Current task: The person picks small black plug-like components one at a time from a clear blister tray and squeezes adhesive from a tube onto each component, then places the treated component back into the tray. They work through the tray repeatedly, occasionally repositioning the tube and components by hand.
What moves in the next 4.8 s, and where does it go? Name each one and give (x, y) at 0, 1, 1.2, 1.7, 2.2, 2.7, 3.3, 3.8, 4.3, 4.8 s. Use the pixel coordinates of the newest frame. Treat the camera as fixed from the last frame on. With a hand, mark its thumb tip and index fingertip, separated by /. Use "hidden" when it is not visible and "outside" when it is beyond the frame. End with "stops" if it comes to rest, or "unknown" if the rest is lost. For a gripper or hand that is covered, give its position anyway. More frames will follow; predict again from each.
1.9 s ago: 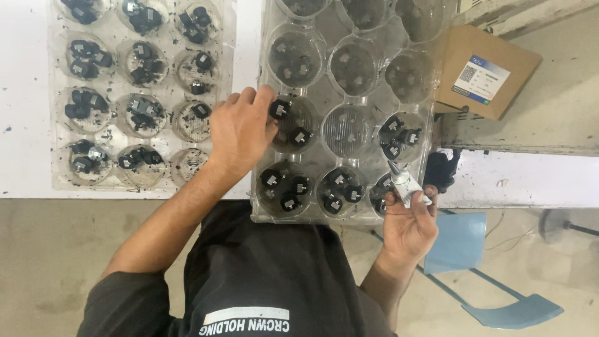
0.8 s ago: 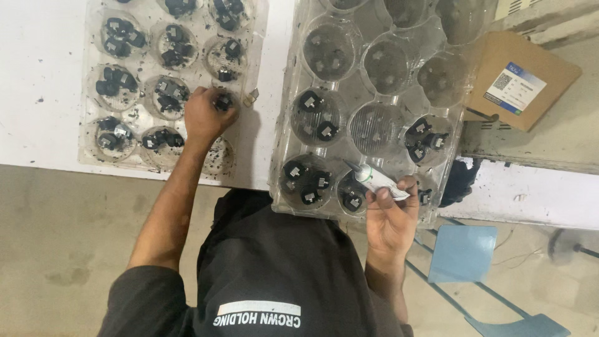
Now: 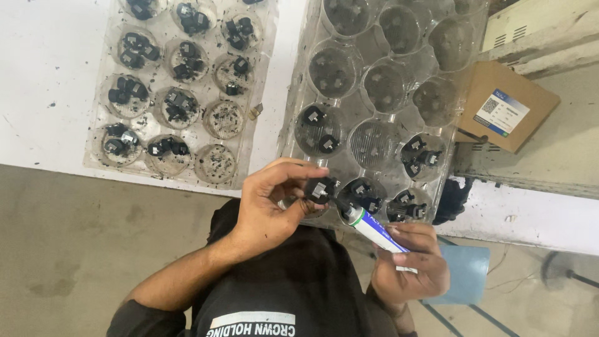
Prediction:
white and blue adhesive tube: (373, 230) (370, 228) (369, 228) (366, 222) (374, 220) (375, 215) (428, 217) (433, 211) (425, 211) (410, 205)
small black plug component: (320, 190) (318, 185) (318, 183) (321, 186) (327, 192) (326, 187) (302, 132) (305, 139) stops
left hand: (312, 200)/(323, 173) (313, 201)/(324, 167) (311, 201)/(322, 166) (321, 201)/(326, 171) (322, 208)/(333, 179) (318, 197)/(330, 176) (299, 147)/(298, 119) (310, 147)/(294, 137) (309, 154)/(294, 140) (209, 118)/(195, 100)
right hand: (380, 233)/(403, 254) (376, 232)/(392, 251) (374, 231)/(391, 249) (369, 224)/(393, 243) (376, 221)/(399, 243) (377, 218)/(399, 235) (425, 223)/(448, 242) (432, 218)/(459, 233) (425, 220)/(450, 233) (409, 212)/(433, 229)

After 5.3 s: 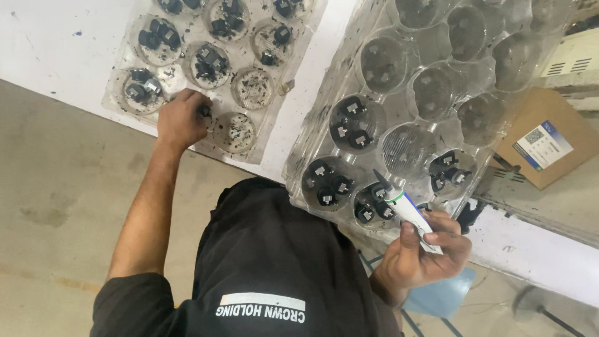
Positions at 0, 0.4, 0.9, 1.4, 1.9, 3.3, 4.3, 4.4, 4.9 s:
white and blue adhesive tube: (411, 215) (401, 219) (391, 212) (401, 216) (376, 227) (370, 227) (375, 222) stops
small black plug component: (203, 110) (204, 115) (181, 118) (270, 133) (329, 178) (326, 177) (340, 188) (338, 187) (336, 182)
left hand: (202, 115)/(210, 101) (200, 116)/(209, 103) (185, 126)/(178, 106) (284, 149)/(274, 117) (307, 184)/(334, 156) (316, 189)/(331, 159) (330, 201)/(343, 176) (328, 199)/(342, 175) (324, 190)/(338, 172)
right hand: (407, 220)/(429, 238) (398, 225)/(422, 242) (389, 218)/(412, 231) (400, 221)/(425, 235) (378, 229)/(400, 254) (377, 230)/(385, 252) (379, 225)/(392, 251) (377, 224)/(392, 250) (376, 219)/(393, 248)

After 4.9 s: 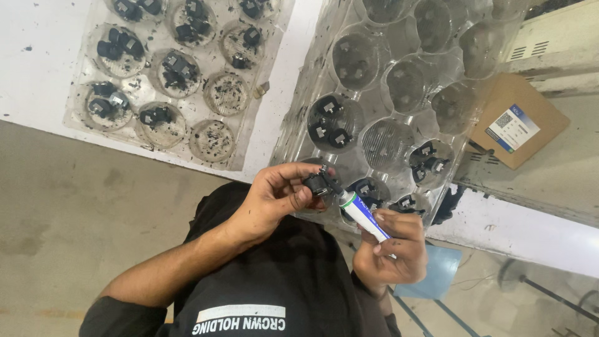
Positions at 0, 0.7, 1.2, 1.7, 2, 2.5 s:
white and blue adhesive tube: (362, 216) (451, 247) (450, 247) (449, 217) (434, 205) (413, 203)
small black plug component: (319, 183) (375, 133) (379, 131) stops
left hand: (307, 192)/(321, 172) (367, 145)/(385, 118) (373, 135)/(379, 129) (218, 87)/(216, 68) (168, 117)/(168, 106) (167, 118)/(166, 94)
right hand: (362, 215)/(381, 243) (448, 253)/(462, 280) (449, 250)/(466, 278) (446, 219)/(466, 245) (431, 210)/(456, 232) (407, 210)/(432, 231)

